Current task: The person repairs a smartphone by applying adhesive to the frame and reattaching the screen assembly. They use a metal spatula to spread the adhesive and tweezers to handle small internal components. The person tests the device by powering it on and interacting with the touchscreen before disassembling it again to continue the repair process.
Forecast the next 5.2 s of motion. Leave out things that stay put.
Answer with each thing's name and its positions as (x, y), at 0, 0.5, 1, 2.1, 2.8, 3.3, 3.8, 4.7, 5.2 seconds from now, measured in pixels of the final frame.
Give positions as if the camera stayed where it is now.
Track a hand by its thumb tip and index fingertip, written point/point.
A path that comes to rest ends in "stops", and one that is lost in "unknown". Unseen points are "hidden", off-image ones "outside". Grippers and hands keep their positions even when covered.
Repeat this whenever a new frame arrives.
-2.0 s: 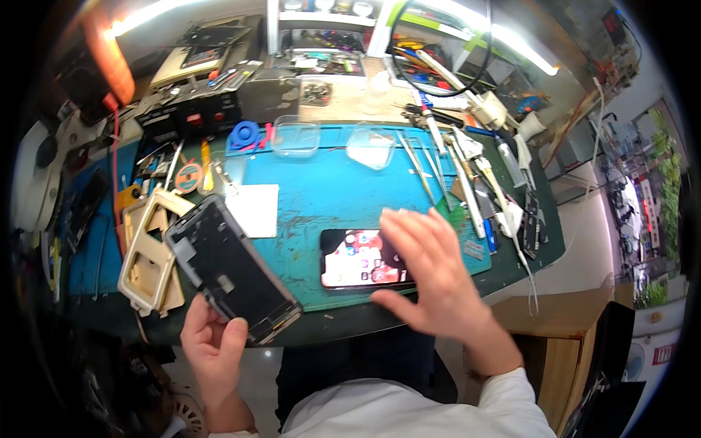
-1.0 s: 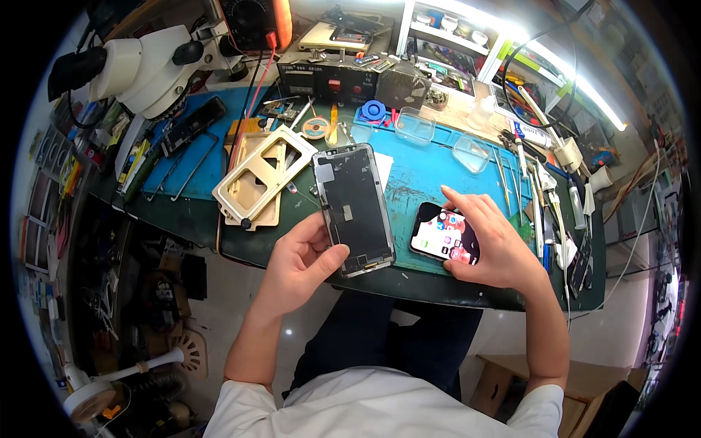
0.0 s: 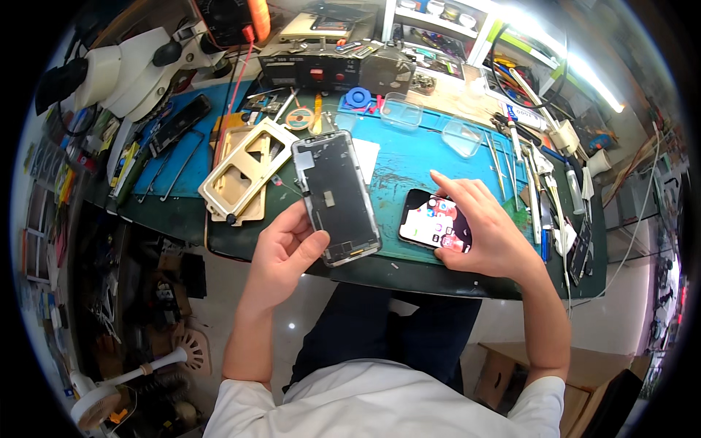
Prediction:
spare phone screen assembly: (335, 197) (329, 198) (326, 197) (358, 194) (358, 227) stops
smartphone screen assembly: (436, 222) (447, 226) (447, 226) (447, 226) (445, 229) (445, 229) (448, 229) (452, 220) (453, 204)
metal tweezers: (495, 165) (495, 165) (495, 165) (495, 165) (495, 165) (495, 165) (495, 165) (495, 165) (491, 150)
left hand: (323, 235)/(326, 194) (316, 234)/(316, 195) (314, 223)/(310, 190) (386, 243)/(407, 181) (404, 254)/(436, 193) (407, 256)/(427, 197) (409, 254)/(427, 197) (409, 234)/(432, 189) (424, 200)/(429, 176)
right hand: (447, 249)/(436, 176) (490, 260)/(503, 186) (523, 255)/(531, 210) (497, 242)/(503, 206) (493, 246)/(491, 212) (492, 247)/(487, 211) (479, 260)/(486, 215) (487, 248)/(492, 210) (490, 165)/(497, 147)

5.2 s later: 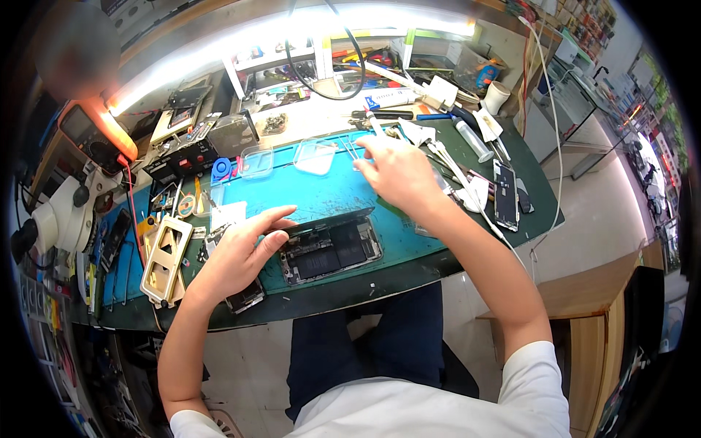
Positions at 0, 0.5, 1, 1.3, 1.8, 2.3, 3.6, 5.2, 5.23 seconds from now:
smartphone screen assembly: (324, 222) (322, 215) (321, 210) (322, 209) (323, 211) (323, 211) (323, 214) (318, 205) (317, 202)
metal tweezers: (354, 151) (387, 162) (335, 243) (335, 245) (334, 246) (336, 245) (337, 244) stops
left hand: (287, 234)/(293, 208) (278, 229)/(291, 198) (276, 230)/(291, 207) (277, 231)/(291, 208) (277, 231)/(287, 213) (279, 229)/(287, 213) (279, 231)/(288, 216) (275, 223)/(283, 208) (274, 219)/(282, 204)
right hand: (363, 164)/(364, 144) (403, 176)/(393, 160) (345, 248)/(346, 239) (348, 250)/(347, 242) (349, 250)/(347, 243) (348, 250)/(347, 241) (352, 251)/(355, 245) (342, 250)/(346, 235) (343, 254)/(347, 234)

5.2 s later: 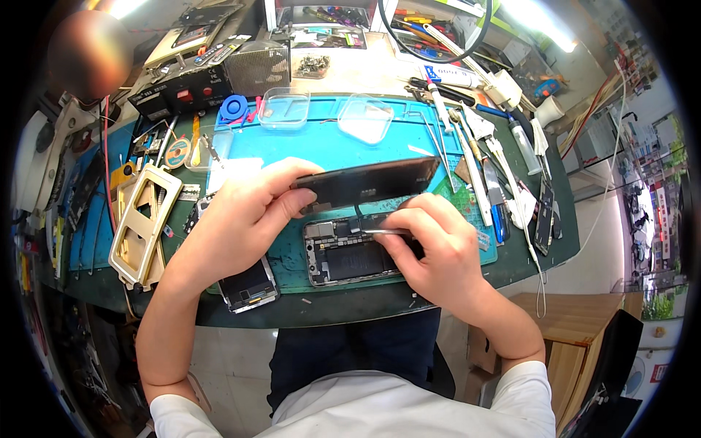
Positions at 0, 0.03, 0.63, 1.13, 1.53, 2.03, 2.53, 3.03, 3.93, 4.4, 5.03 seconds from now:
spare phone screen assembly: (243, 276) (243, 276) (243, 276) (243, 276) (243, 276) (232, 242) (219, 233) (152, 207) (151, 215) stops
smartphone screen assembly: (366, 184) (365, 180) (275, 167) (365, 285) (434, 270) (412, 232) (409, 214) (387, 226) (356, 233) (350, 237) (350, 237)
smartphone body: (358, 250) (358, 250) (425, 183) (493, 147) (498, 157) stops
metal tweezers: (384, 231) (387, 234) (451, 209) (452, 201) (454, 194) (456, 184) (454, 171) (434, 206) (439, 213) (431, 194) (420, 191)
left hand: (301, 196)/(314, 177) (300, 192)/(313, 172) (194, 183)/(212, 168) (334, 267)/(339, 236) (270, 255)/(240, 203) (273, 263)/(193, 215) (230, 280)/(181, 214) (155, 258)/(125, 190) (349, 212)/(349, 206) (323, 193)/(334, 177) (324, 280)/(320, 191)
right hand: (379, 245)/(391, 228) (380, 250)/(393, 228) (426, 211)/(450, 155) (472, 163)/(498, 150) (448, 265)/(438, 248) (430, 224)/(420, 203) (426, 206)/(413, 183) (404, 227)/(397, 197) (412, 233)/(405, 212) (436, 207)/(434, 189) (434, 206)/(434, 186)

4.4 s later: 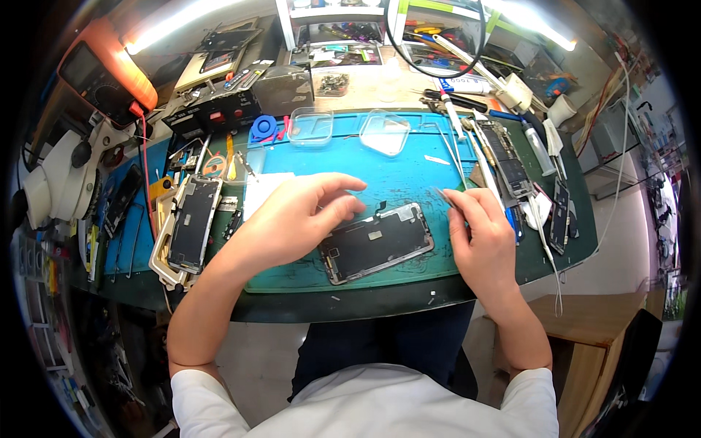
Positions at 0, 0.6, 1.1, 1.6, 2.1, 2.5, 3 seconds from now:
smartphone screen assembly: (375, 242) (375, 242) (378, 234) (369, 235) (375, 224) stops
metal tweezers: (448, 200) (438, 199) (440, 142) (426, 138) hidden hidden hidden
yellow-handled metal blade tool: hidden hidden hidden (438, 155) (446, 178) stops
white pen-shaped tool: (452, 116) (452, 116) (452, 116) (452, 116) (454, 116) (447, 111) (435, 113)
left hand: (350, 203)/(359, 188) (351, 280)/(346, 201) (352, 268)/(334, 215) (354, 236)/(343, 234) (337, 246)/(335, 233) (320, 288)/(349, 271) (324, 293)/(346, 272)
right hand: (453, 213)/(450, 196) (452, 212)/(450, 193) (439, 161)/(444, 146) (427, 155)/(435, 141) (437, 138)/(446, 129) (438, 124)/(453, 121) (448, 118)/(460, 115)

